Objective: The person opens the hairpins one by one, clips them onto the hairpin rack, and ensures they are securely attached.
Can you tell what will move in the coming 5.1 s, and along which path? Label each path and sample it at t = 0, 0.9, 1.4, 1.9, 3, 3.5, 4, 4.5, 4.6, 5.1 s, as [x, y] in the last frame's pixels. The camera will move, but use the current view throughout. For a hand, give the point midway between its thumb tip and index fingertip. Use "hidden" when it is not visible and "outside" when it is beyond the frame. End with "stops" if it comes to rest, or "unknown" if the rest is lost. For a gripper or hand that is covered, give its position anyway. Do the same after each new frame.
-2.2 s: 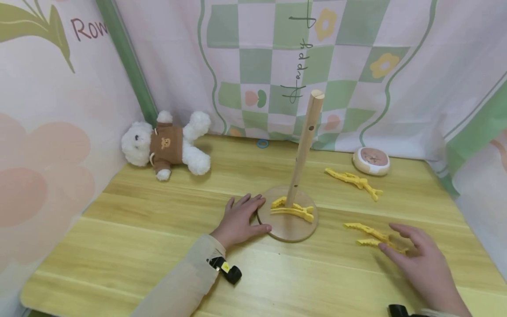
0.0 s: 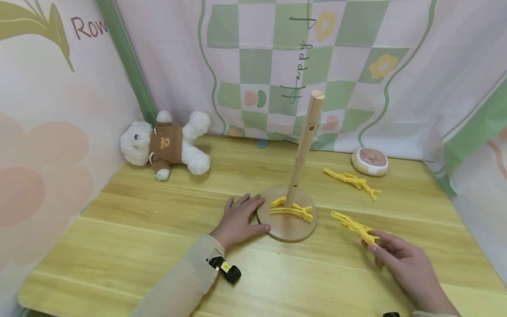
yellow hair clip: [354, 226] [323, 216] [308, 209] [303, 206] [300, 205] [299, 204] [294, 204] stops
right hand: [380, 238] [347, 231] [333, 223] [331, 212] [327, 207] [323, 206] [317, 205] stops

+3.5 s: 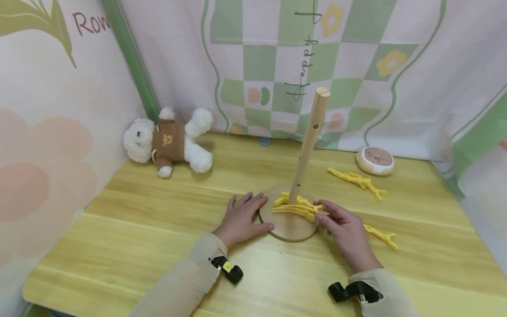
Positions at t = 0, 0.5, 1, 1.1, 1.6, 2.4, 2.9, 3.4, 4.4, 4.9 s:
right hand: [327, 206] [320, 205] [318, 206] [319, 205] [320, 205] [320, 205] [321, 204] [321, 205] [324, 206] [347, 214]

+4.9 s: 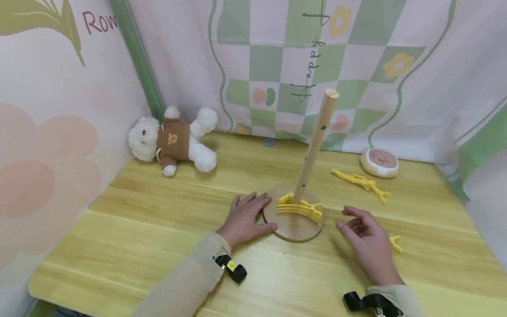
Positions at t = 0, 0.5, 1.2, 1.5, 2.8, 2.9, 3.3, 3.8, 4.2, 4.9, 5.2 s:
yellow hair clip: [394, 242] [394, 242] [394, 242] [379, 233] [362, 223] [360, 223] [346, 223] [331, 217] [322, 216] stops
right hand: [351, 215] [383, 224] [400, 238] [401, 237] [378, 226] [376, 226] [366, 229] [348, 226] [343, 224] [338, 220] [333, 218]

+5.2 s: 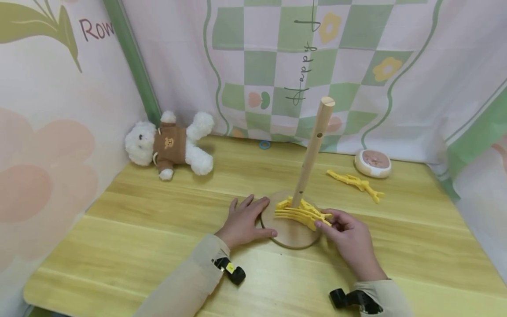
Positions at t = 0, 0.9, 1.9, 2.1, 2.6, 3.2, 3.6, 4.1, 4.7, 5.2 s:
yellow hair clip: [309, 210] [304, 208] [300, 208] stops
right hand: [328, 217] [325, 215] [318, 211] [318, 211] [321, 212] [321, 215] [327, 213] [353, 201] [386, 193] [384, 196]

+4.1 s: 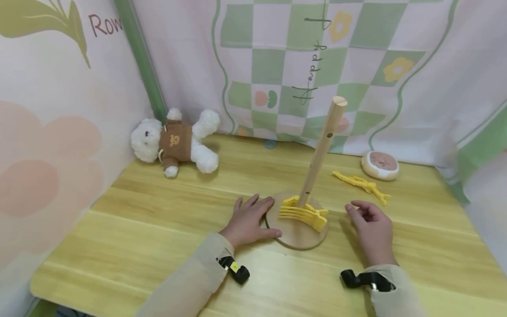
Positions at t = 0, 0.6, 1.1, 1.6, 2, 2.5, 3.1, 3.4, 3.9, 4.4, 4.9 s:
yellow hair clip: [372, 187] [372, 187] [370, 187] [364, 194] [360, 200] [365, 202] [388, 192] [376, 192] [348, 200] [335, 206] [327, 209]
yellow hair clip: [351, 180] [351, 180] [351, 180] [342, 189] [336, 193] stops
right hand: [360, 203] [393, 196] [391, 199] [389, 200] [386, 205] [388, 209] [404, 203] [393, 205] [371, 214] [362, 222] [349, 222]

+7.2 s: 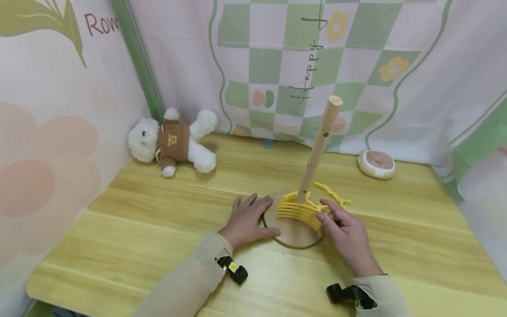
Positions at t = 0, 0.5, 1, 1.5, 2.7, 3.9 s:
right hand: [329, 207] [326, 206] [327, 211] [338, 209] [354, 204] [359, 208]

